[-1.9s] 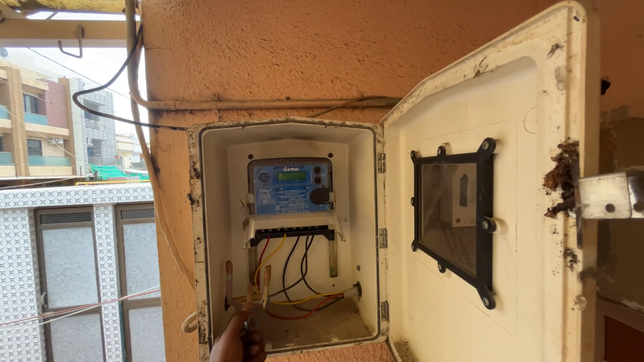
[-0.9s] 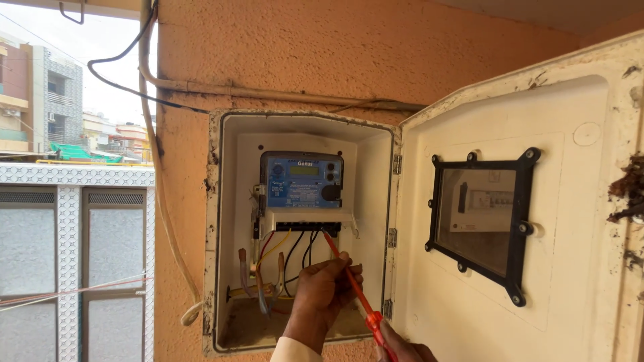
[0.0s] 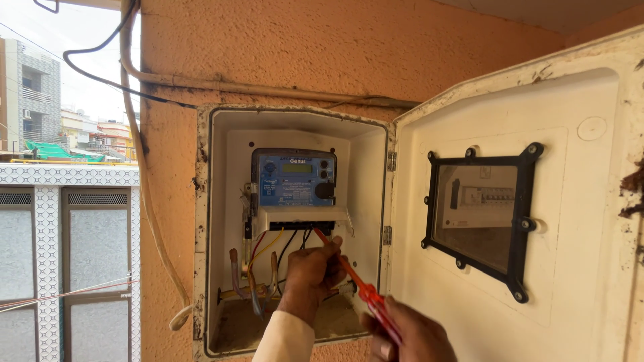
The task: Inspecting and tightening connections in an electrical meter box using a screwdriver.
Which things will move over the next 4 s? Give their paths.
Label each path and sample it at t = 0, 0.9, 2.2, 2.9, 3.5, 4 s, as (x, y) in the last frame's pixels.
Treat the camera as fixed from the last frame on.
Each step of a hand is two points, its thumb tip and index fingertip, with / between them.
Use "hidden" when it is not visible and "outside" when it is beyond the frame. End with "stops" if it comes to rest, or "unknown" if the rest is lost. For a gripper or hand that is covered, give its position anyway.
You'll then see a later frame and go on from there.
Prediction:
red screwdriver: (364, 289) (343, 269) (362, 267) (361, 266) (370, 265) (361, 265)
left hand: (337, 239)/(339, 252) (320, 227)/(325, 234) (324, 233)/(334, 237) (324, 232)/(334, 234) (327, 230)/(337, 231) (334, 232)/(346, 236)
right hand: (392, 298)/(371, 304) (352, 308)/(340, 278) (368, 289)/(381, 267) (367, 289)/(376, 264) (389, 260)/(385, 270) (361, 278)/(385, 253)

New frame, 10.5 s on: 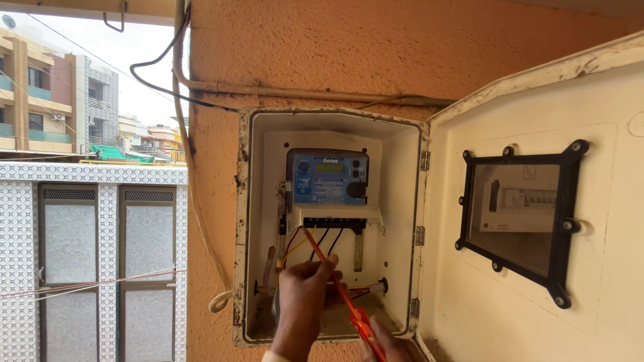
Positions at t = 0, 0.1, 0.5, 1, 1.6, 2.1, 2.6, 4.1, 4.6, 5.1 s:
red screwdriver: hidden hidden (348, 305) (344, 299) (339, 289) (335, 291) (317, 264) (326, 279) stops
left hand: (327, 258)/(330, 269) (332, 251)/(332, 259) (329, 251)/(327, 260) (325, 246)/(326, 254) (325, 239)/(325, 252) (322, 241)/(321, 254) (308, 229)/(311, 237) (311, 239)/(315, 246) stops

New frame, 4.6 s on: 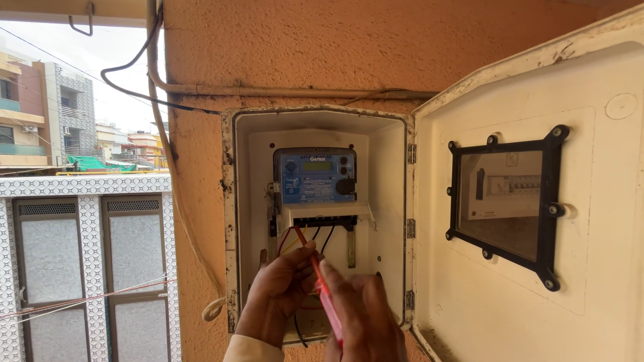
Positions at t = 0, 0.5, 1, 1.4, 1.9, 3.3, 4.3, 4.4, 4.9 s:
red screwdriver: (323, 288) (324, 289) (324, 286) (320, 282) (323, 273) (309, 272) (310, 279) (317, 277) (309, 283)
left hand: (304, 244)/(310, 251) (304, 247)/(312, 253) (300, 245)/(313, 250) (297, 245)/(316, 249) (299, 244)/(313, 247) (305, 269)/(304, 235) (320, 262)/(308, 253) (321, 263)/(304, 258) (320, 260)/(299, 264)
right hand: (336, 313)/(321, 284) (319, 320)/(334, 272) (322, 317)/(333, 278) (322, 323)/(312, 287) (308, 296)/(335, 277) (296, 313)/(303, 280) (287, 318)/(320, 274) (284, 311)/(318, 271) (280, 320)/(317, 275)

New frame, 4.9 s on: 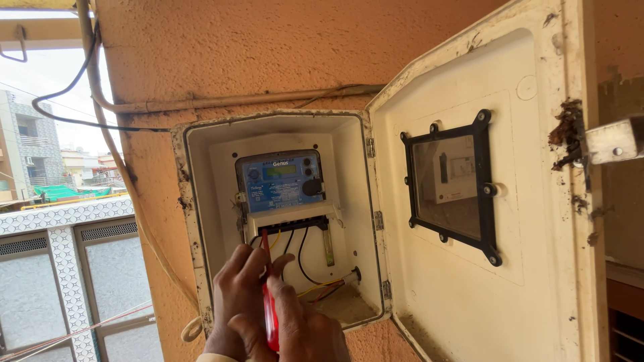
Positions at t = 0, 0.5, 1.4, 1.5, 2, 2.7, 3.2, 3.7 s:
red screwdriver: (269, 285) (305, 292) (300, 291) (299, 287) (298, 280) (311, 275) (314, 261) (320, 267)
left hand: (283, 261)/(264, 267) (290, 271)/(290, 255) (289, 269)/(289, 254) (291, 267)/(289, 255) (286, 262)/(284, 248) (302, 261)/(305, 242) (313, 248)/(299, 248) (316, 253)/(308, 251)
right hand: (241, 324)/(276, 276) (306, 330)/(309, 290) (304, 313)/(310, 279) (303, 322)/(304, 284) (296, 291)/(327, 268) (318, 281)/(317, 301) (311, 277)/(332, 272) (328, 286)/(346, 277)

